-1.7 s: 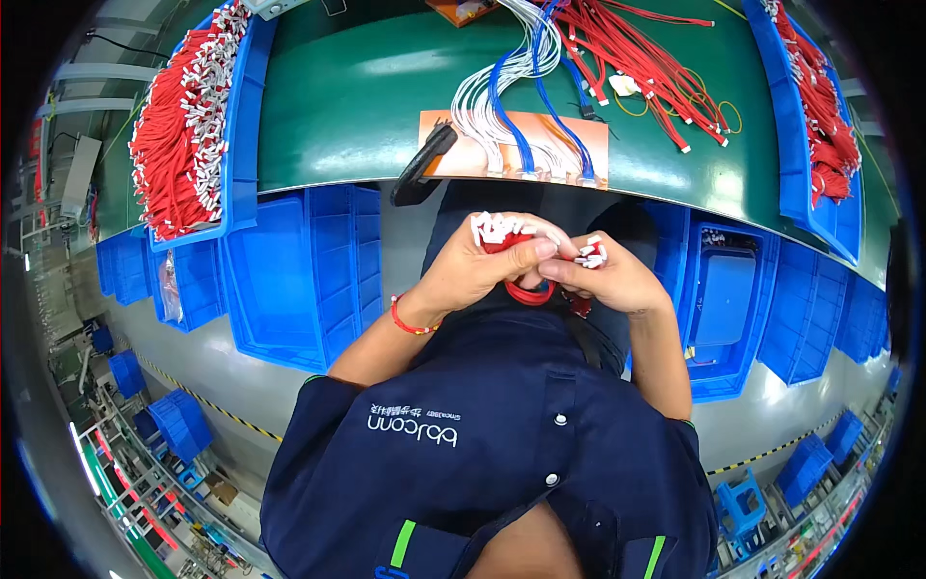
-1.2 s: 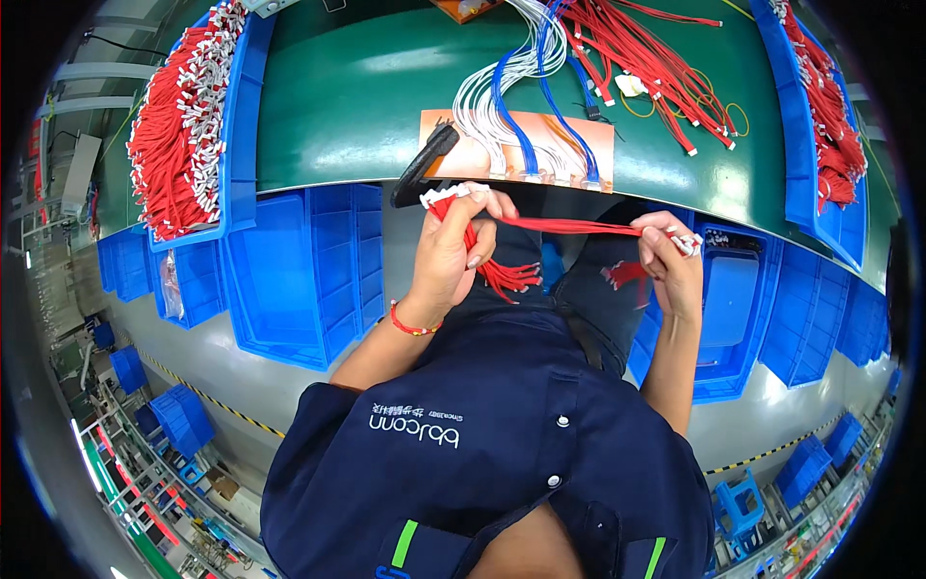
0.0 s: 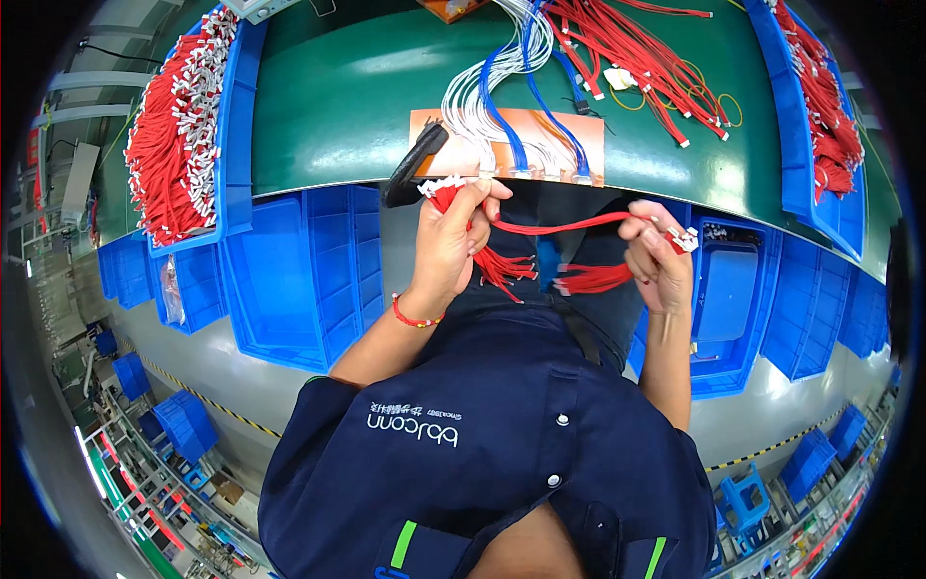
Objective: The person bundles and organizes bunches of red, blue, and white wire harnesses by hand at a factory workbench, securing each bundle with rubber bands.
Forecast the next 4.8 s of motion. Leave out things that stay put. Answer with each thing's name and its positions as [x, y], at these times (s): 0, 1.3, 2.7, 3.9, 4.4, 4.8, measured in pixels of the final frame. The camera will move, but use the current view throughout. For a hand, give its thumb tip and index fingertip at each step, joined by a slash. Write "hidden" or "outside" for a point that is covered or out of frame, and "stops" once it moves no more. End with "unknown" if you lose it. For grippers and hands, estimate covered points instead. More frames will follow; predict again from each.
large bundle of red wires with white connectors: [466, 232] [467, 231] [509, 253] [470, 230] stops
small bundle of red wires with white connectors: [637, 265] [598, 239] [593, 249] [620, 269] [604, 244] [605, 241]
left hand: [479, 184]/[504, 193] [478, 181]/[512, 189] [544, 236]/[555, 246] [487, 186]/[516, 199] [481, 180]/[515, 189] [483, 183]/[518, 188]
right hand: [648, 229]/[629, 216] [594, 190]/[573, 192] [566, 244]/[565, 176] [629, 242]/[612, 226] [590, 199]/[573, 200] [591, 197]/[574, 196]

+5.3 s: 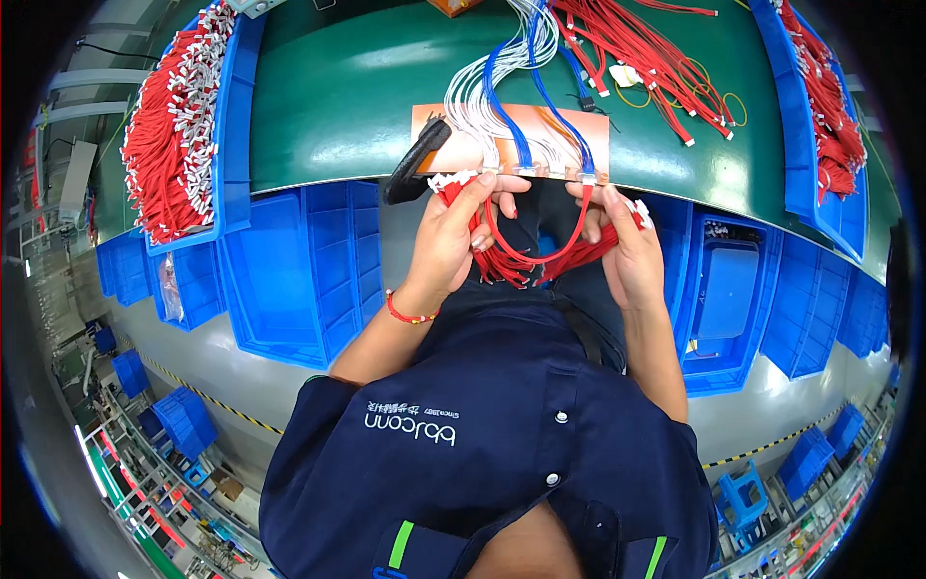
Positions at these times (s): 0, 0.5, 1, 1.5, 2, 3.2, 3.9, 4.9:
large bundle of red wires with white connectors: [470, 224] [475, 225] [521, 248] [491, 232] [468, 231] [458, 227] [475, 227] [456, 236]
small bundle of red wires with white connectors: [603, 242] [605, 232] [577, 257] [588, 246] [639, 256] [607, 235] [622, 244] [612, 271]
left hand: [484, 176]/[521, 187] [486, 172]/[519, 197] [561, 242]/[573, 230] [518, 204]/[540, 206] [485, 186]/[508, 203] [479, 183]/[510, 186] [481, 176]/[516, 182] [457, 189]/[483, 197]
right hand: [612, 185]/[578, 183] [594, 190]/[570, 190] [543, 251]/[540, 195] [541, 231]/[541, 220] [619, 236]/[606, 237] [592, 190]/[574, 193] [607, 200]/[586, 203] [594, 258]/[570, 237]

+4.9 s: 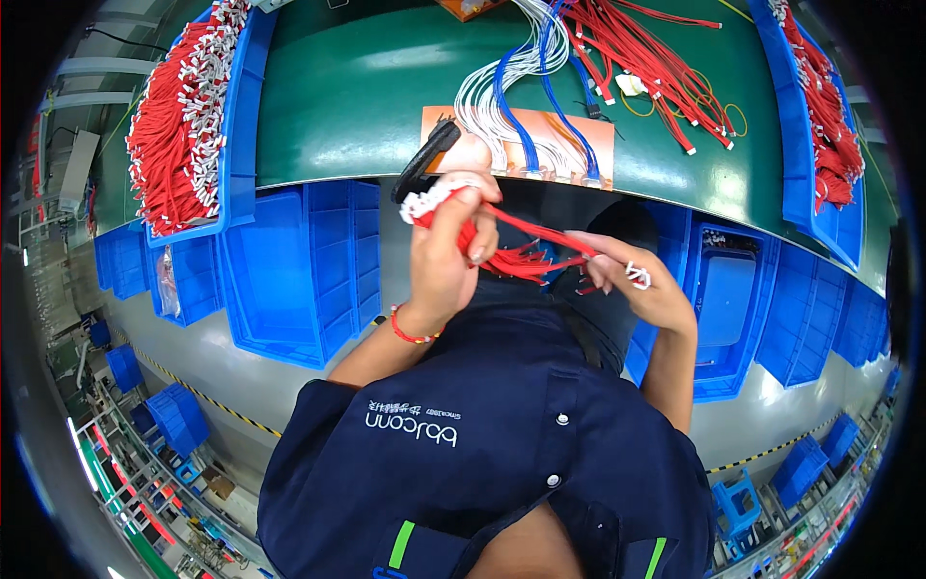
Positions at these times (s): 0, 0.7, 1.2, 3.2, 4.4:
large bundle of red wires with white connectors: [463, 236] [472, 231] [476, 237] [473, 231] [522, 254]
small bundle of red wires with white connectors: [613, 275] [612, 248] [609, 246] [609, 239] [589, 255]
left hand: [465, 189]/[490, 199] [491, 185]/[509, 194] [490, 191]/[521, 192] [489, 184]/[519, 189] [567, 244]/[578, 228]
right hand: [596, 262]/[574, 241] [593, 217]/[576, 215] [587, 215]/[572, 221] [601, 193]/[581, 198] [556, 248]/[556, 195]

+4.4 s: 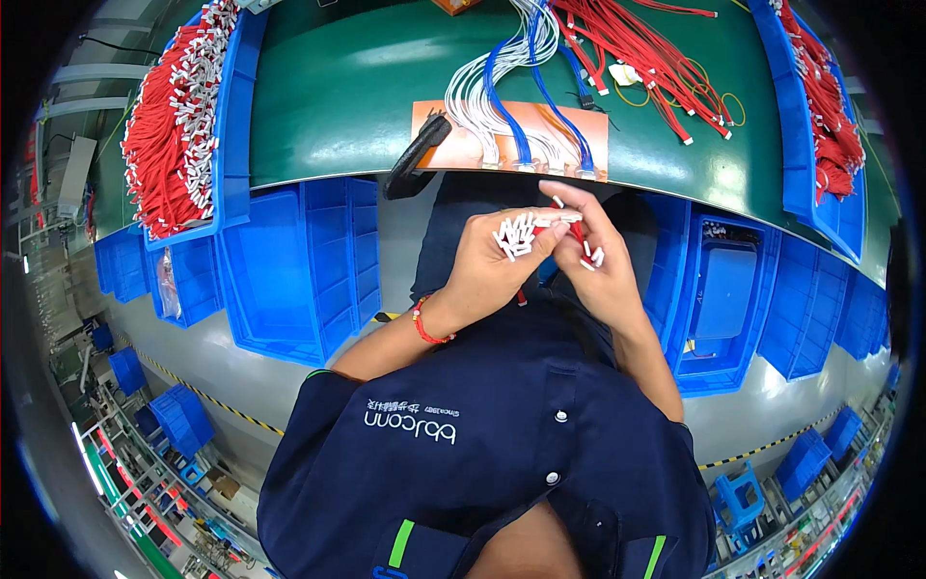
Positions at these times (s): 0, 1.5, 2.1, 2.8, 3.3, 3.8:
large bundle of red wires with white connectors: [517, 249] [462, 220] [457, 222] [471, 221] [476, 236] [518, 246]
small bundle of red wires with white connectors: [584, 249] [603, 246] [608, 233] [620, 241] [605, 249] [572, 257]
left hand: [562, 237]/[573, 222] [485, 179]/[505, 188] [480, 179]/[506, 183] [483, 172]/[518, 182] [513, 206]/[537, 225] [562, 237]/[572, 241]
right hand: [551, 242]/[550, 188] [580, 220]/[566, 213] [593, 189]/[576, 192] [612, 198]/[581, 197] [578, 217]/[565, 205] [540, 257]/[524, 203]

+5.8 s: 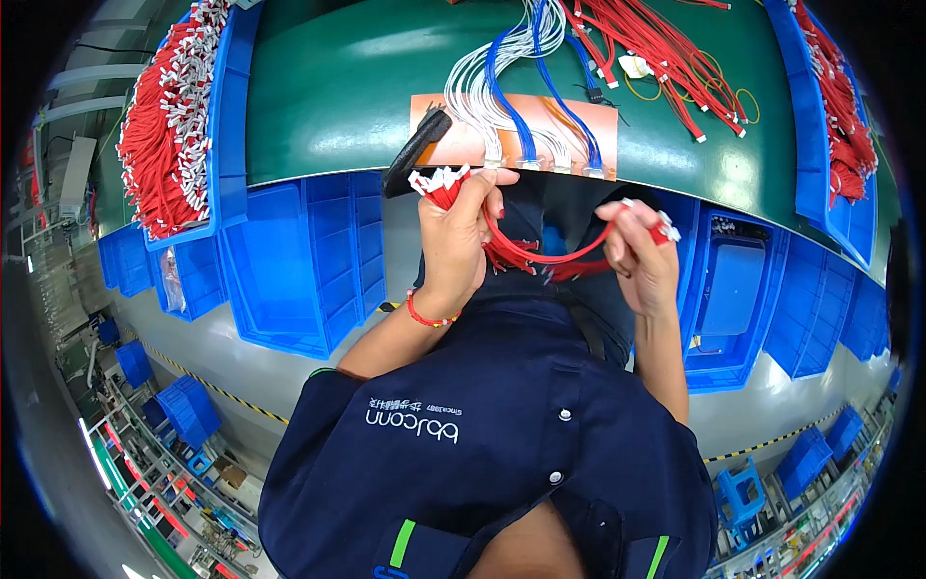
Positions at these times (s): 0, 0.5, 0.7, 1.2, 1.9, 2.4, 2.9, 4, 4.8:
large bundle of red wires with white connectors: [466, 217] [460, 218] [460, 220] [462, 221] [469, 220] [476, 216] [497, 234] [468, 230] [469, 214]
small bundle of red wires with white connectors: [631, 250] [620, 226] [622, 226] [626, 225] [619, 229] [621, 239] [612, 238] [620, 271] [618, 233]
left hand: [487, 173]/[511, 175] [481, 172]/[511, 176] [478, 175]/[509, 178] [481, 178]/[511, 181] [485, 174]/[515, 181] [487, 164]/[525, 178] [542, 222]/[561, 208] [492, 193]/[520, 196] [484, 169]/[508, 176]
right hand: [628, 217]/[604, 209] [596, 191]/[581, 197] [599, 191]/[582, 197] [601, 192]/[583, 200] [608, 185]/[580, 190] [605, 195]/[580, 195] [582, 215]/[584, 192] [605, 250]/[588, 255] [595, 203]/[578, 202]

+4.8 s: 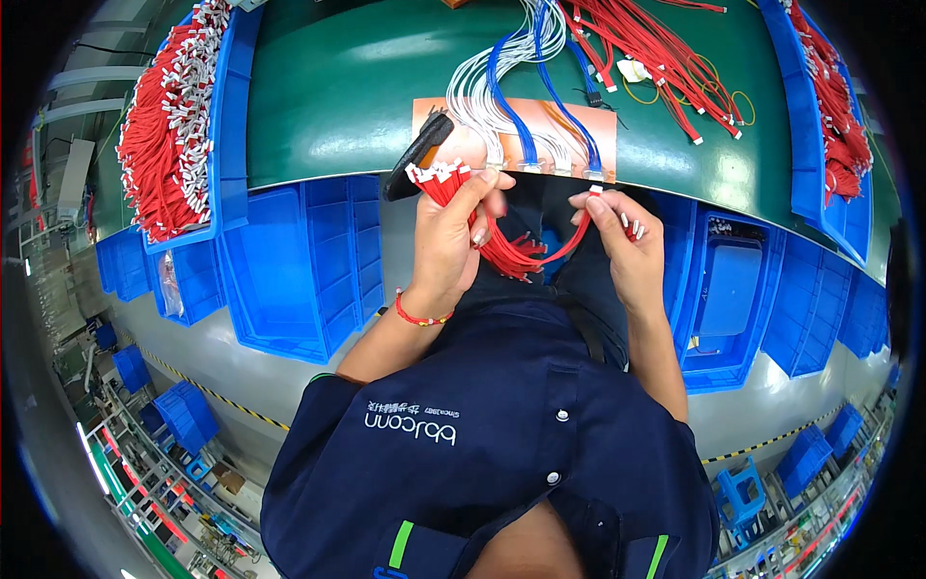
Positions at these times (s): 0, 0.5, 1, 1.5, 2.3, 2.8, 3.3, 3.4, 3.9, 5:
large bundle of red wires with white connectors: [469, 217] [467, 220] [469, 220] [474, 223] [531, 245] [463, 224] [463, 219] [461, 219] [464, 222] [480, 222]
small bundle of red wires with white connectors: [616, 234] [618, 231] [619, 231] [623, 237] [591, 259] [654, 263] [616, 256] [610, 252] [618, 231] [615, 236]
left hand: [484, 173]/[507, 180] [483, 175]/[510, 178] [484, 177]/[515, 179] [493, 173]/[525, 185] [574, 248]/[586, 239] [473, 184]/[492, 198] [489, 178]/[508, 187] [488, 179]/[506, 184] [489, 179]/[511, 180] [494, 169]/[530, 182]
right hand: [593, 205]/[576, 204] [594, 195]/[580, 202] [603, 190]/[578, 195] [600, 196]/[578, 193] [553, 253]/[557, 186] [635, 238]/[619, 228] [602, 245]/[582, 236] [589, 234]/[570, 223] [597, 189]/[580, 194] [611, 197]/[574, 190]

